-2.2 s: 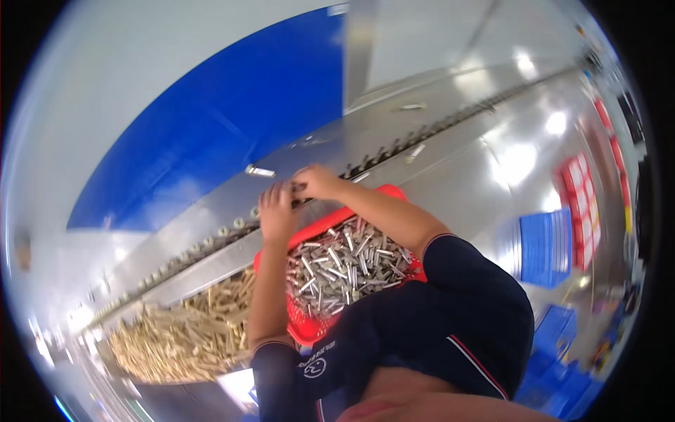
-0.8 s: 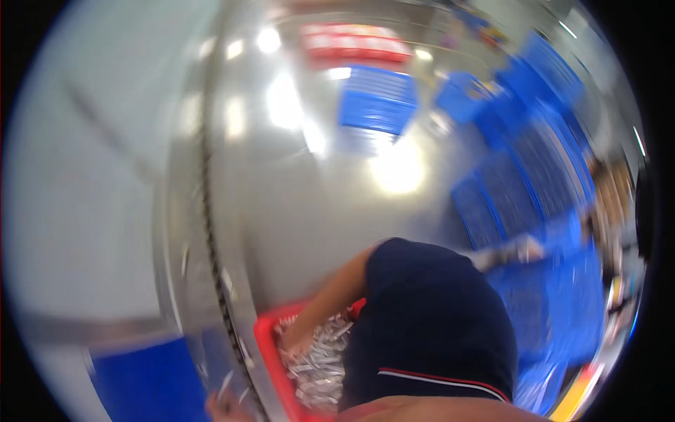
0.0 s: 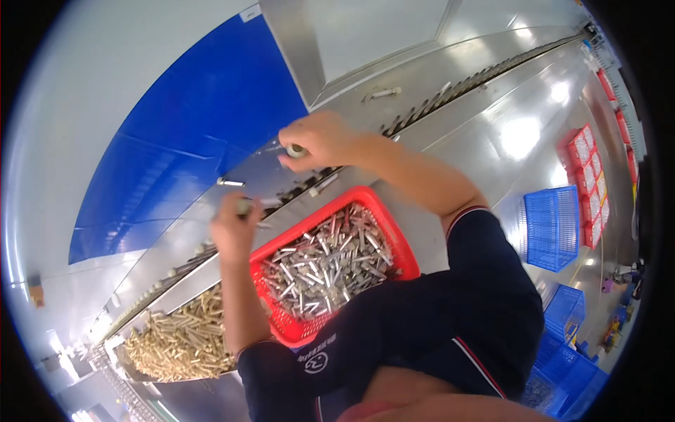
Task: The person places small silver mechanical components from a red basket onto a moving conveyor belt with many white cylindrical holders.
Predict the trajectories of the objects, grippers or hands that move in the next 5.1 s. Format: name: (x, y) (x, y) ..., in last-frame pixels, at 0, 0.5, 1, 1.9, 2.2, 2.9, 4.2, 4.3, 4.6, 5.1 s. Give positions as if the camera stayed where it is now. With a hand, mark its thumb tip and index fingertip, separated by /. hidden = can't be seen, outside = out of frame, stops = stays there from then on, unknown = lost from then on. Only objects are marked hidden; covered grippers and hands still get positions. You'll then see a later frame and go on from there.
left hand: (262, 207)/(252, 199) (244, 213)/(229, 198) (287, 205)/(279, 180) (258, 193)/(252, 194) (260, 242)/(242, 213) (225, 243)/(209, 227) (240, 264)/(234, 258) (264, 278)/(258, 267) (252, 284)/(239, 268) (206, 240)/(197, 239)
right hand: (284, 163)/(293, 148) (235, 204)/(234, 191) (278, 192)/(275, 168) (290, 163)/(300, 154) (299, 231)/(285, 213) (265, 243)/(241, 218) (231, 214)/(241, 204) (226, 211)/(236, 200) (266, 258)/(253, 249) (217, 227)/(225, 216)

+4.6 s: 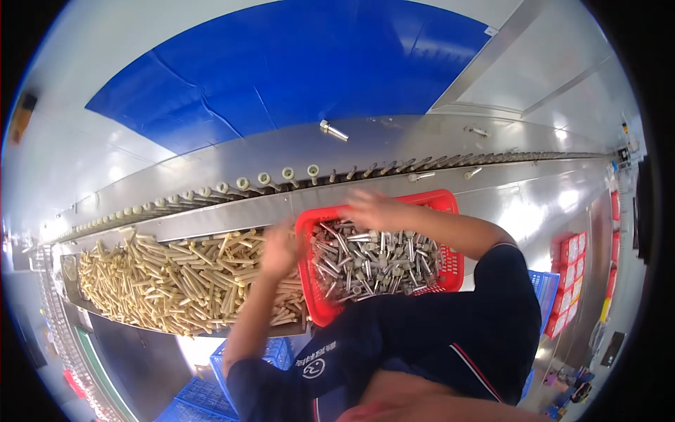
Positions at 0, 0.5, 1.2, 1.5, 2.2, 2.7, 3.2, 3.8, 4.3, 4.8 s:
left hand: (307, 246)/(304, 224) (304, 174)/(295, 168) (278, 166)/(271, 169) (354, 280)/(358, 258) (282, 178)/(276, 169) (331, 244)/(332, 218) (347, 223)/(348, 200) (286, 179)/(278, 177) (350, 245)/(356, 231) (271, 184)/(265, 172)
right hand: (353, 221)/(344, 206) (339, 163)/(349, 158) (302, 183)/(308, 168) (326, 167)/(336, 159) (308, 180)/(315, 166) (378, 218)/(367, 196) (386, 175)/(392, 175) (301, 184)/(309, 170) (393, 238)/(388, 220) (287, 179)/(290, 165)

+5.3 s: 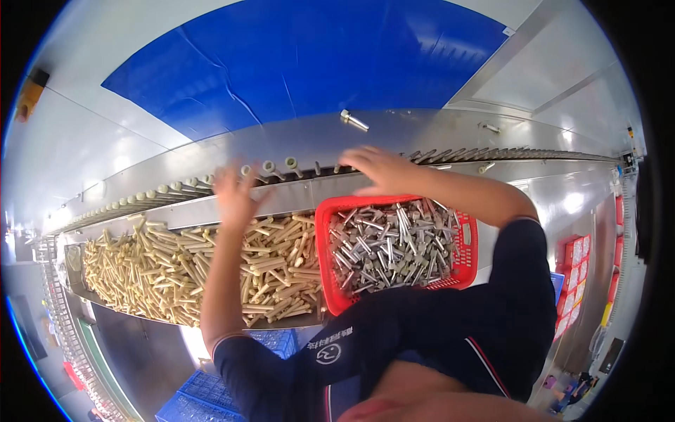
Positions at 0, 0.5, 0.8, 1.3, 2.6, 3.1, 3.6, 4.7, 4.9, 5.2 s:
left hand: (274, 192)/(268, 170) (287, 181)/(272, 177) (339, 243)/(340, 219) (253, 145)/(243, 147) (341, 238)/(355, 205) (257, 176)/(252, 152) (288, 208)/(288, 197) (316, 238)/(327, 201) (256, 184)/(251, 161) (278, 170)/(272, 159)
right hand: (358, 199)/(339, 164) (309, 143)/(317, 138) (387, 206)/(379, 190) (284, 139)/(290, 129) (409, 234)/(391, 209) (266, 185)/(261, 167) (318, 142)/(334, 138) (405, 241)/(373, 202) (298, 191)/(282, 158) (283, 168)/(283, 161)

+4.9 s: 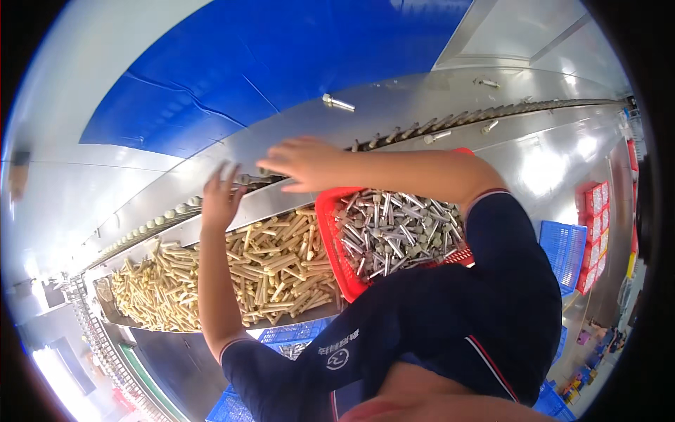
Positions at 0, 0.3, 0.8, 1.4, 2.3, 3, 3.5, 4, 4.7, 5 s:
left hand: (251, 187)/(242, 166) (270, 169)/(262, 159) (347, 203)/(347, 173) (256, 153)/(241, 146) (279, 162)/(270, 155) (275, 173)/(268, 152) (361, 211)/(365, 182) (294, 161)/(284, 153) (274, 173)/(264, 152) (270, 150)/(260, 152)
right hand: (291, 189)/(268, 160) (274, 166)/(273, 158) (403, 190)/(386, 175) (297, 116)/(306, 101) (300, 140)/(314, 134) (313, 170)/(303, 153) (400, 184)/(392, 174) (336, 146)/(336, 135) (318, 182)/(306, 154) (295, 146)/(303, 132)

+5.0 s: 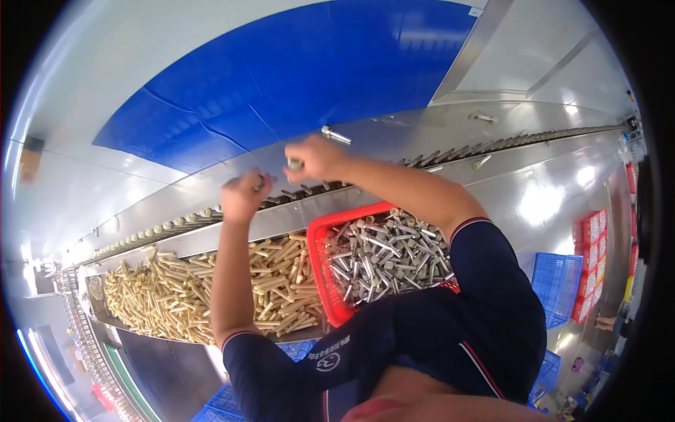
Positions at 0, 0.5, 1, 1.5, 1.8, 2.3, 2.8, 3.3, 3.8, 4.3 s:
left hand: (266, 177)/(256, 178) (267, 208)/(256, 185) (305, 208)/(298, 191) (263, 198)/(256, 184) (265, 178)/(258, 180) (284, 209)/(274, 189) (323, 211)/(315, 202) (306, 173)/(300, 170) (324, 218)/(316, 188) (274, 162)/(267, 170)
right hand: (288, 175)/(296, 162) (344, 224)/(327, 201) (339, 176)/(341, 168) (297, 205)/(286, 177) (299, 168)/(297, 153) (350, 218)/(335, 190) (322, 178)/(318, 164) (337, 164)/(343, 156) (374, 199)/(376, 169) (319, 169)/(322, 156)

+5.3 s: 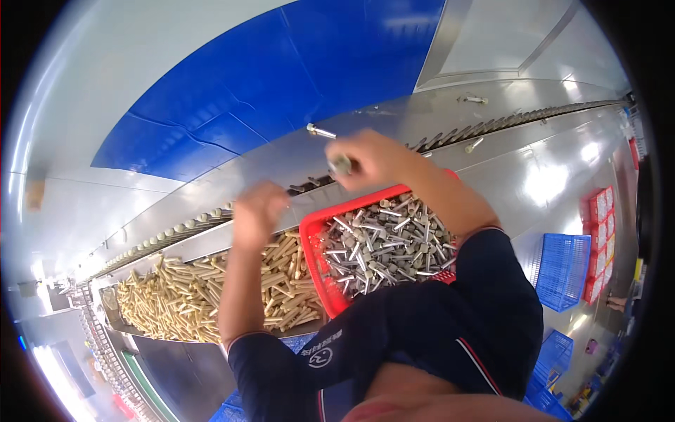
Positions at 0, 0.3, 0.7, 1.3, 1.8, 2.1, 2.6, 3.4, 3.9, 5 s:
silver component with pale cap: hidden hidden hidden (330, 179) (306, 168) hidden hidden hidden hidden hidden
left hand: (292, 199)/(283, 192) (330, 256)/(319, 240) (276, 227)/(268, 220) (265, 253)/(263, 248) (288, 261)/(286, 254) (292, 257)/(291, 252) (278, 208)/(276, 202) (266, 203)/(264, 197) (265, 213)/(263, 207) (300, 322)/(299, 318)
right hand: (333, 188)/(325, 177) (328, 223)/(310, 196) (336, 219)/(338, 204) (318, 204)/(328, 189) (308, 176)/(315, 165) (375, 245)/(363, 234) (335, 198)/(340, 181) (309, 196)/(306, 173) (302, 191)/(299, 168) (298, 214)/(286, 192)

